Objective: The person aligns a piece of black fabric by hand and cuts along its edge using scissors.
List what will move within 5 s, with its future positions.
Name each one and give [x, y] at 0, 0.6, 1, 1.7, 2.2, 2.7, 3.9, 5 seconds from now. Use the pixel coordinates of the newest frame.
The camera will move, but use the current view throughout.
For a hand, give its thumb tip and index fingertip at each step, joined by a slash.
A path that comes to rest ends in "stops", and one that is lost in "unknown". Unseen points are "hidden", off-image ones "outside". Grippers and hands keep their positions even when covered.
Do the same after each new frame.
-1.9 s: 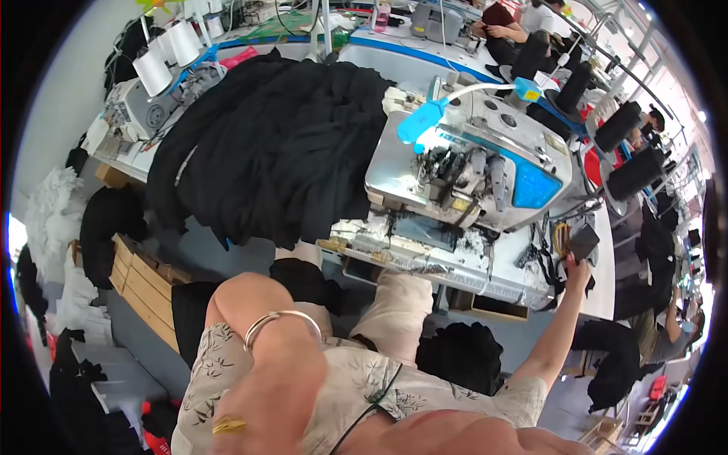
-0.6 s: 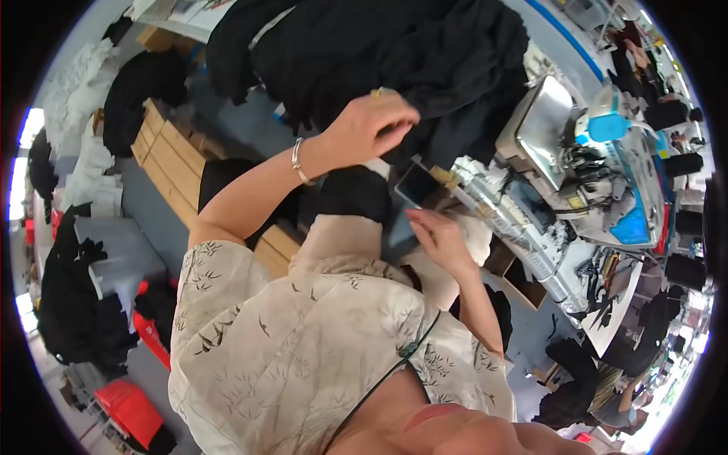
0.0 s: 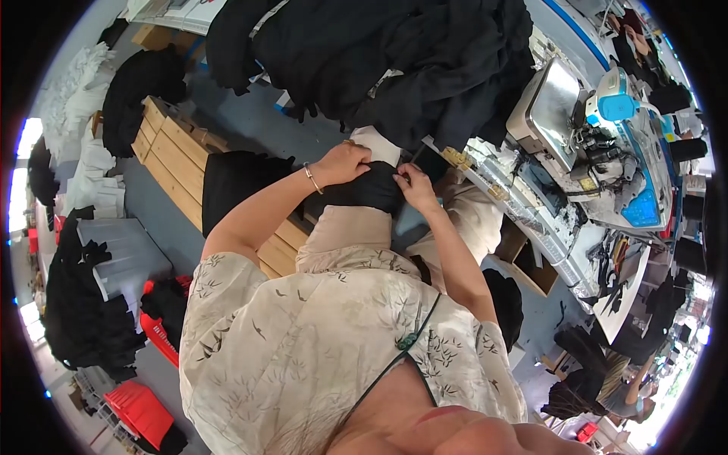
black fabric piece: [362, 189] [390, 111] [388, 69] [314, 59] [411, 121] [400, 135] [403, 166] [456, 298]
left hand: [366, 166]/[367, 158] [275, 31]/[289, 13] unknown
right hand: [399, 175]/[402, 170] [569, 101]/[569, 92] [628, 86]/[631, 66] unknown

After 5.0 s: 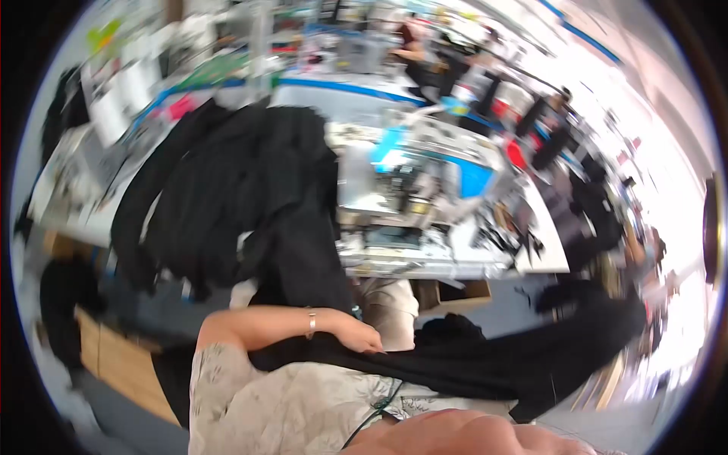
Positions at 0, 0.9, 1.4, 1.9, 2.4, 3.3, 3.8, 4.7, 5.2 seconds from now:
black fabric piece: [398, 358] [359, 270] [355, 250] [355, 229] [377, 228] [352, 244] [347, 238] [350, 242] [346, 231]
left hand: [381, 361]/[375, 359] [346, 248]/[352, 245] [364, 188]/[364, 183] [361, 192]/[346, 185] [360, 286]/[373, 263] [377, 193]/[369, 192] [368, 202]/[359, 200] [338, 256]/[320, 244] [346, 198]/[332, 192]
right hand: [560, 306]/[573, 295] [371, 290]/[374, 277] [370, 257]/[372, 249] [382, 252]/[388, 251] [378, 264]/[374, 255] [382, 238]/[378, 241] [367, 263]/[375, 274] [357, 299]/[355, 299] [368, 287]/[360, 288]

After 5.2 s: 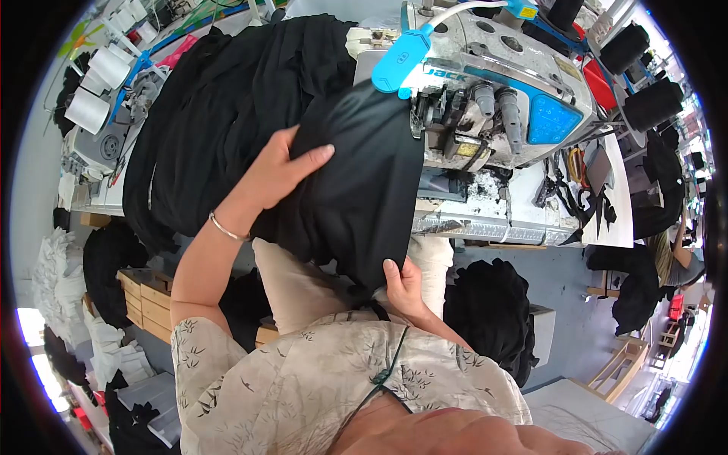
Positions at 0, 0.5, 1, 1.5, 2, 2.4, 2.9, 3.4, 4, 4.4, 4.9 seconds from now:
black fabric piece: [353, 188] [344, 150] [331, 131] [348, 156] [325, 157] [315, 152] [316, 151] [332, 220] [331, 197] [301, 224] [323, 274]
left hand: [337, 152]/[328, 134] [316, 32]/[309, 37] outside [312, 130]/[325, 116] [277, 64]/[280, 57] [371, 104]/[377, 94] [355, 173]/[364, 161] [394, 168]/[396, 156] unknown
right hand: [386, 258]/[377, 257] [387, 243]/[383, 245] [385, 237]/[382, 237] [388, 215]/[383, 224] [400, 209]/[383, 219] [330, 182]/[325, 181] [391, 196]/[392, 185] [422, 172]/[418, 174] [476, 192]/[474, 170] [462, 310]/[459, 290] [385, 246]/[382, 238]

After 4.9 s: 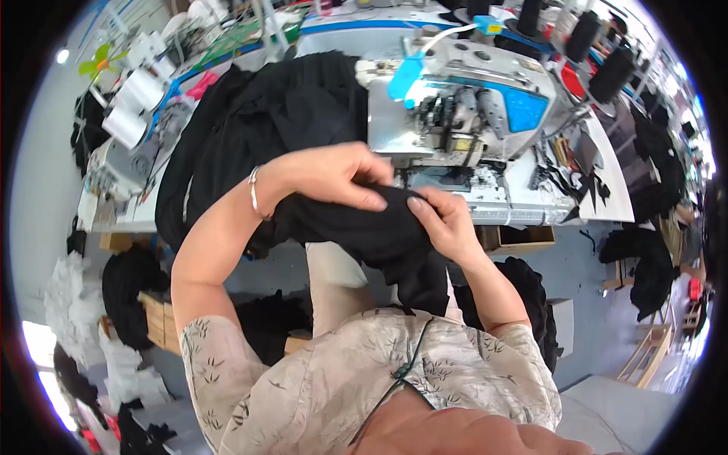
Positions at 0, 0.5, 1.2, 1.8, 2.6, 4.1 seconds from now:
black fabric piece: [364, 227] [316, 183] [365, 215] [352, 178] [353, 223] [493, 293]
left hand: [379, 210]/[368, 197] [205, 81]/[206, 73] [392, 192]/[414, 189] [336, 75]/[341, 67] [403, 225]/[406, 222] [279, 304]/[284, 289]
right hand: [409, 203]/[406, 200] [402, 232]/[399, 234] [430, 231]/[425, 221] [441, 235]/[436, 225] [433, 253]/[430, 245] [621, 232]/[620, 218]

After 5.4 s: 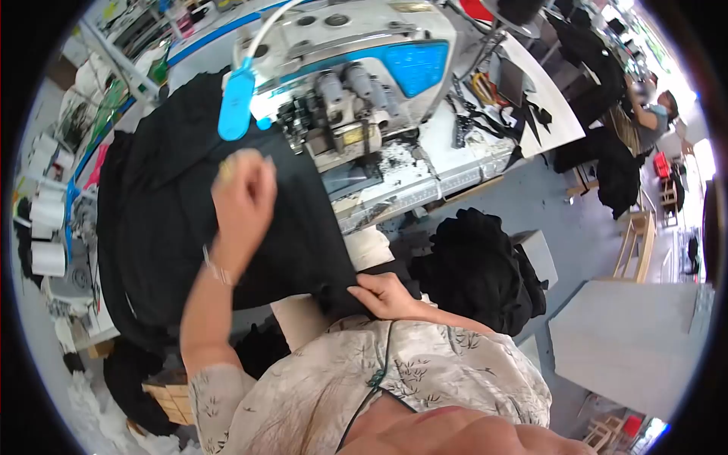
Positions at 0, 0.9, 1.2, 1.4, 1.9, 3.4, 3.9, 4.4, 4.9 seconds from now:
black fabric piece: [279, 227] [242, 224] [237, 223] [241, 225] [241, 234] [266, 245] [263, 246] [262, 242] [262, 240]
scissors with yellow and red handles: [482, 86] [482, 86] [482, 86] [482, 83] [503, 78] [403, 302] [394, 297] [390, 292] [389, 292]
left hand: [272, 166]/[265, 168] [293, 296]/[299, 299] [299, 301]/[301, 304] [307, 302]/[307, 305] [324, 299]/[318, 294] [374, 297]/[376, 281] [375, 298]/[377, 285] stops
right hand: [351, 290]/[369, 293] [496, 92]/[524, 88] [517, 94]/[526, 87] [487, 89]/[493, 88] [498, 74]/[491, 72] [400, 325]/[415, 296] [388, 319]/[404, 289] [382, 315]/[398, 288] [381, 319]/[398, 288]

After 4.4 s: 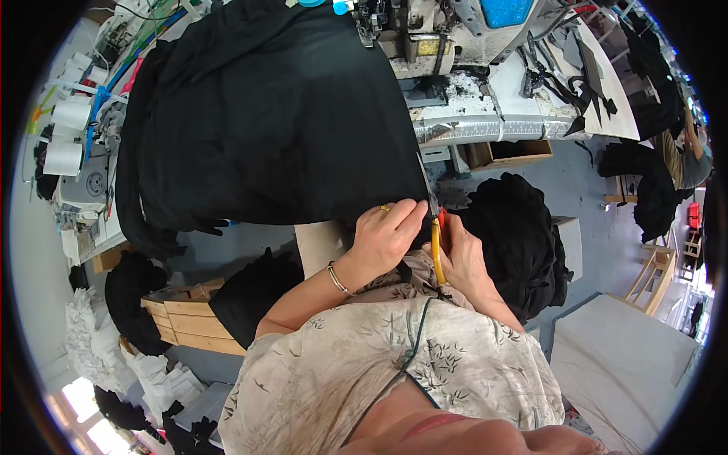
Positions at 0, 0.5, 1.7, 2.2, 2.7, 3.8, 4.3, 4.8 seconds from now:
black fabric piece: [307, 131] [308, 127] [302, 121] [300, 118] [299, 122] [291, 120] stops
scissors with yellow and red handles: [436, 220] [434, 220] [431, 198] [427, 186] [426, 188] [419, 158] [414, 140] [413, 135]
right hand: [422, 244]/[444, 219] [419, 248]/[444, 218] [417, 223]/[442, 213] [417, 206]/[436, 202] [412, 210]/[439, 206] [403, 179]/[433, 175] [401, 162]/[433, 160] [400, 158]/[435, 154]

